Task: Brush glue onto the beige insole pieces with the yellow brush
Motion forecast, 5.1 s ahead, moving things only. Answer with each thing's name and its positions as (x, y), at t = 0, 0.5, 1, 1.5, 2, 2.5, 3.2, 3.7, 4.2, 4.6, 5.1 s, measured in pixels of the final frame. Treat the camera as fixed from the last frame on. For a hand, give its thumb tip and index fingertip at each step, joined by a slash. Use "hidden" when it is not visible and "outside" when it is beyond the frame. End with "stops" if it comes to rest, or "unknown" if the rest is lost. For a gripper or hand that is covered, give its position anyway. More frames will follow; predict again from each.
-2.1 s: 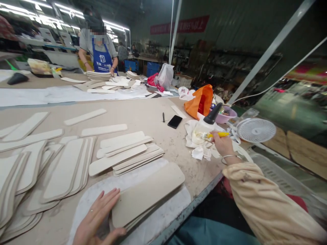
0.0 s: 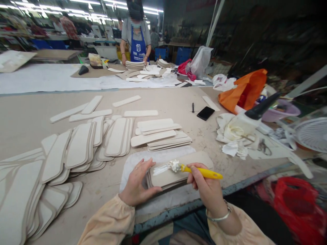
yellow glue brush: (197, 171) (234, 166) (187, 178) (193, 176) (198, 173) (211, 173) (236, 172) (221, 183) (222, 192) (191, 202) (185, 195)
right hand: (193, 168)/(188, 168) (229, 163)/(224, 163) (186, 173)/(182, 177) unknown

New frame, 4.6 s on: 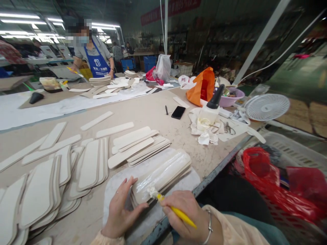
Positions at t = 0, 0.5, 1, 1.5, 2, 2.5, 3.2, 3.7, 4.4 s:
yellow glue brush: (171, 208) (165, 203) (193, 176) (193, 173) (198, 169) (184, 192) (205, 174) (227, 172) (225, 169)
left hand: (145, 202)/(132, 178) (146, 203)/(130, 178) (145, 202)/(131, 178) (144, 201)/(131, 178) (143, 200)/(131, 179) (143, 201)/(132, 179) (143, 201)/(135, 178) (127, 183)/(125, 170) (123, 162)/(122, 159)
right hand: (170, 206)/(163, 204) (163, 209)/(156, 200) (189, 175)/(185, 171) (188, 174)/(185, 169) (192, 171)/(190, 166) (180, 194)/(176, 189) (200, 174)/(195, 173) (221, 169)/(215, 165) (220, 167)/(214, 161)

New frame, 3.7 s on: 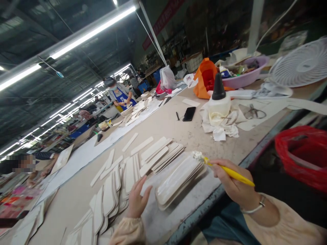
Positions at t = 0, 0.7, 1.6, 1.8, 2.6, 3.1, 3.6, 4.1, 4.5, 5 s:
yellow glue brush: (224, 169) (224, 166) (197, 150) (194, 149) (191, 150) (190, 150) (183, 168) (200, 156) (200, 154) (205, 147)
narrow off-white insole strip: (166, 156) (166, 155) (175, 174) (175, 173) (176, 176) (176, 177) (175, 178) (175, 178) (177, 180) (182, 177)
left hand: (150, 187)/(148, 177) (148, 171)/(148, 169) (156, 180)/(157, 186) (156, 178)/(159, 181) (153, 203)/(154, 196) (156, 206)/(161, 197) (157, 205)/(161, 197) (157, 204)/(161, 198) (158, 190)/(158, 181) (178, 172)/(176, 161)
right hand: (217, 167)/(211, 164) (218, 165)/(212, 160) (188, 158)/(194, 150) (185, 158)/(192, 150) (185, 158)/(187, 149) (185, 159)/(185, 152) (180, 174)/(179, 172) (193, 162)/(194, 158) (195, 159)/(196, 155) (192, 154)/(202, 148)

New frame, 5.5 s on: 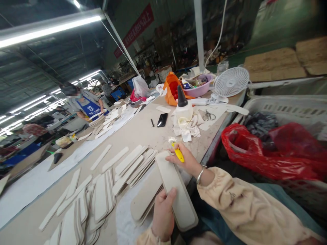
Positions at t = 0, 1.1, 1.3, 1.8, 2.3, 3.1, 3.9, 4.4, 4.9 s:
yellow glue brush: (177, 151) (181, 149) (182, 149) (183, 148) (184, 149) (183, 156) (185, 155) (181, 157) (177, 159)
wide beige insole piece: (176, 189) (182, 184) (183, 186) (183, 184) (184, 186) (180, 187) (120, 214) (103, 208) (94, 198)
narrow off-white insole strip: (176, 189) (182, 184) (183, 186) (183, 184) (184, 186) (180, 187) (121, 214) (103, 208) (94, 197)
left hand: (175, 189)/(178, 184) (190, 201)/(195, 202) (191, 203)/(195, 203) (183, 201)/(196, 202) (191, 209)/(196, 205) (179, 189)/(181, 183) (111, 214)/(115, 207) (95, 206)/(98, 204) (88, 189)/(85, 188)
right hand: (167, 159)/(175, 151) (173, 156)/(179, 150) (173, 154)/(180, 150) (174, 153)/(181, 149) (175, 153)/(183, 148) (172, 158)/(181, 154) (173, 156)/(182, 151) (170, 158)/(178, 154) unknown

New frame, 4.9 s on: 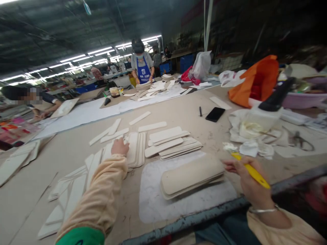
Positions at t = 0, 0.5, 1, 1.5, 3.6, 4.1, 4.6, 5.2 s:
yellow glue brush: (251, 172) (246, 172) (192, 182) (219, 165) (265, 125) (282, 128) (248, 149) (199, 180)
left hand: (132, 139)/(128, 136) (171, 196)/(166, 171) stops

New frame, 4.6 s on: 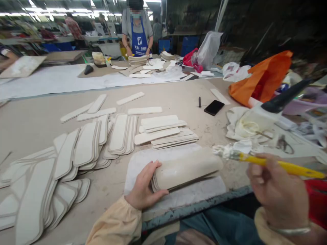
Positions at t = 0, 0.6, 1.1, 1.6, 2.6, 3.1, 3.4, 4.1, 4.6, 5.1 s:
yellow glue brush: (250, 148) (198, 177) (242, 167) (187, 199) (233, 179) (199, 178) (201, 178) (203, 184) (259, 179) (230, 189)
left hand: (166, 191)/(159, 163) (166, 189)/(157, 161) (164, 185)/(159, 163) (164, 186)/(157, 162) (165, 187)/(160, 163) (165, 188)/(159, 162) (165, 188)/(158, 162) (164, 186)/(158, 162) stops

